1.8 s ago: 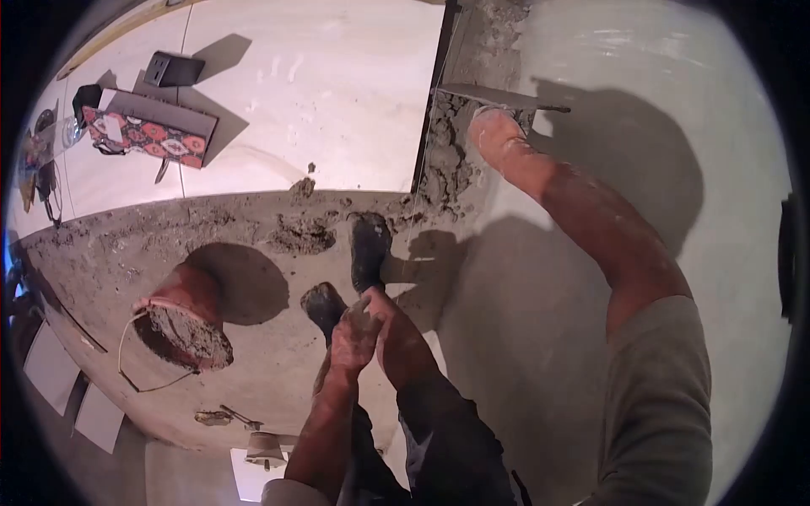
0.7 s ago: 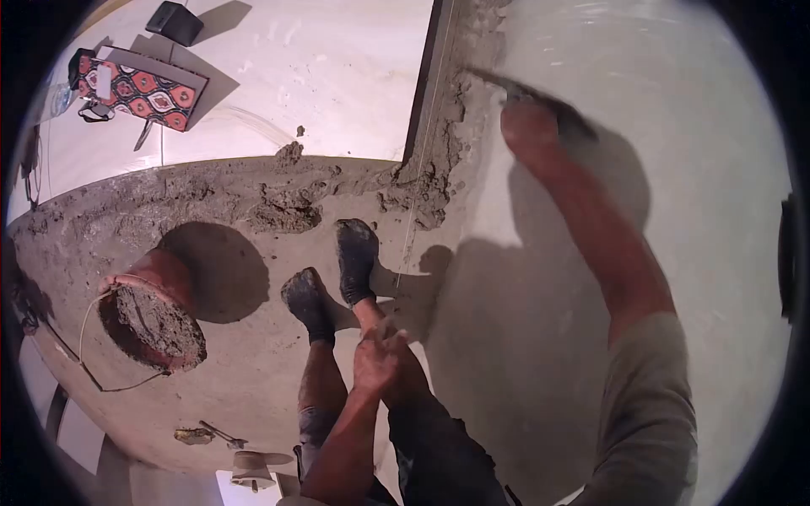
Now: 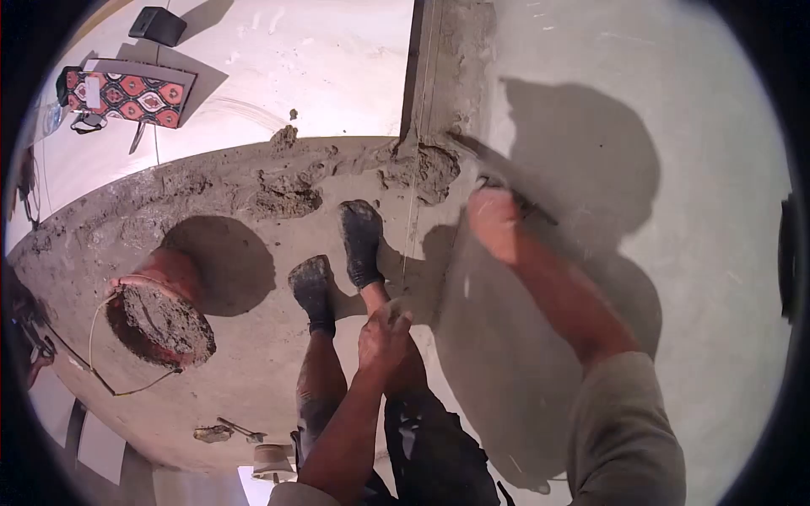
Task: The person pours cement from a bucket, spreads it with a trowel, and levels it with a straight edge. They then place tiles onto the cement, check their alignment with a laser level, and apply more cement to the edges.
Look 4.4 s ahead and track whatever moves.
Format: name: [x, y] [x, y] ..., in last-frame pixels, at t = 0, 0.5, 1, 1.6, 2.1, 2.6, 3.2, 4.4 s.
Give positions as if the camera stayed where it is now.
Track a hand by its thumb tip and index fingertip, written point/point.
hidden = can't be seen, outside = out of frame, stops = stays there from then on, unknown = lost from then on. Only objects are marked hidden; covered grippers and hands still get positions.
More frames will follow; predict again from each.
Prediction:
long rectangular trowel: [502, 177] [480, 203] [462, 211] [458, 230] [470, 262] [457, 229] [451, 231] [417, 239]
thin guide string: [411, 215] [411, 215] [411, 215] [411, 215] [411, 215] [411, 215] [410, 223] [411, 248]
left hand: [412, 321]/[399, 308] [412, 310]/[399, 300] [404, 314]/[393, 300] [407, 345]/[395, 333] [382, 319]/[366, 302] [417, 272]/[418, 268] [416, 282]/[415, 267] [403, 286]/[404, 274]
right hand: [484, 205]/[487, 202] [480, 209]/[484, 208] [451, 239]/[450, 235] [447, 258]/[450, 253] [436, 290]/[456, 275] [446, 238]/[448, 240] [446, 235]/[436, 246] [409, 250]/[402, 252]

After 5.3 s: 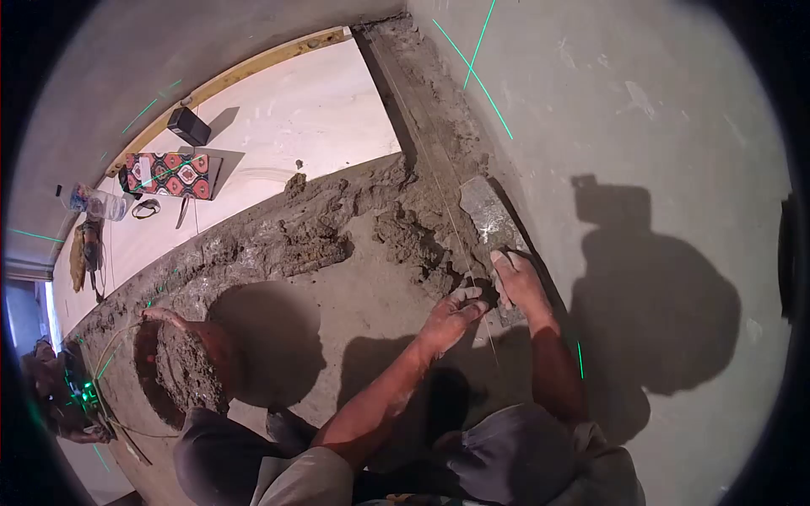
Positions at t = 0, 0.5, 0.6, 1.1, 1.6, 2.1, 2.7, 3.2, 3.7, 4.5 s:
long rectangular trowel: [496, 240] [526, 207] [502, 208] [406, 283] [481, 323] [500, 302] [396, 280] [491, 241] [489, 220] [448, 255]
thin guide string: [466, 259] [463, 259] [458, 257] [439, 240] [439, 240] [439, 240] hidden hidden hidden hidden
left hand: [480, 305]/[482, 294] [486, 315]/[487, 306] [482, 324]/[483, 318] [415, 411]/[406, 401] [277, 357]/[282, 326] [266, 390]/[271, 363] [270, 400]/[278, 374] [283, 377]/[284, 364] [284, 371]/[286, 352] [280, 368]/[284, 342]
right hand: [496, 253]/[501, 275] [515, 240]/[519, 252] [488, 260]/[497, 264] [403, 334]/[411, 323] [452, 391]/[465, 383] [467, 336]/[483, 329] [374, 327]/[386, 312] [445, 281]/[465, 269] [474, 237]/[490, 245] [412, 278]/[435, 279]

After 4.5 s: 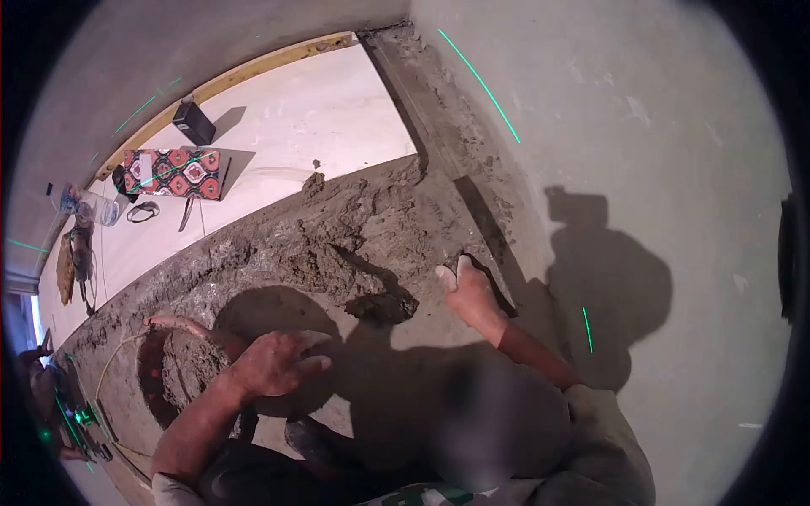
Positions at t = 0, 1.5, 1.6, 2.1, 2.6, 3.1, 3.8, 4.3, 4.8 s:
long rectangular trowel: [475, 247] [419, 268] [406, 271] [426, 297] [428, 293] [441, 287] [439, 290] [434, 293] [442, 284]
left hand: [328, 365]/[326, 339] [307, 381]/[304, 354] [305, 383]/[304, 354] [313, 385]/[312, 365] [321, 380]/[317, 361] [324, 381]/[321, 359] [330, 383]/[323, 364] [327, 389]/[324, 367] [327, 390]/[321, 372]
right hand: [443, 270]/[462, 270] [390, 307]/[407, 296] [391, 313]/[406, 302] [406, 306]/[419, 283] [407, 299]/[427, 276] [423, 287]/[440, 273] [422, 299]/[438, 286] [421, 298]/[434, 283] [426, 285]/[442, 266]

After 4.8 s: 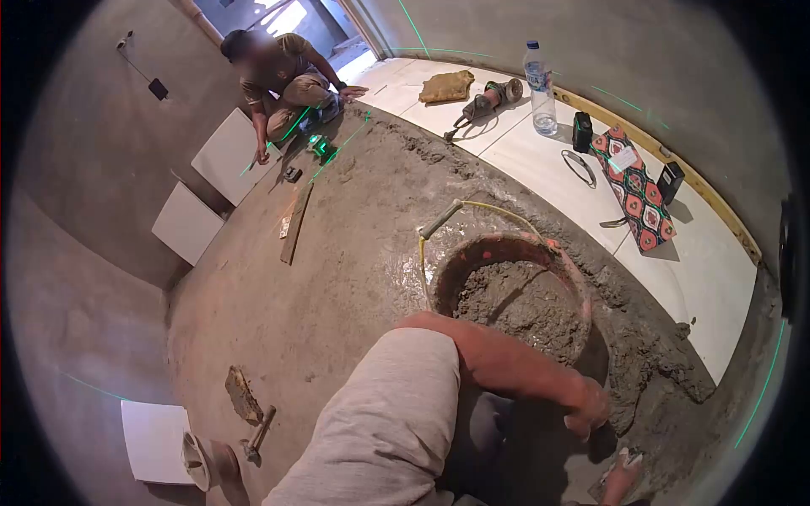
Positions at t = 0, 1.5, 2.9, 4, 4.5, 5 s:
long rectangular trowel: [628, 462] [645, 450] [639, 453] stops
right hand: [627, 451]/[639, 454] [622, 450]/[635, 448] [620, 452]/[621, 460] [624, 451]/[623, 460] [624, 449]/[637, 449] [624, 452]/[638, 453]

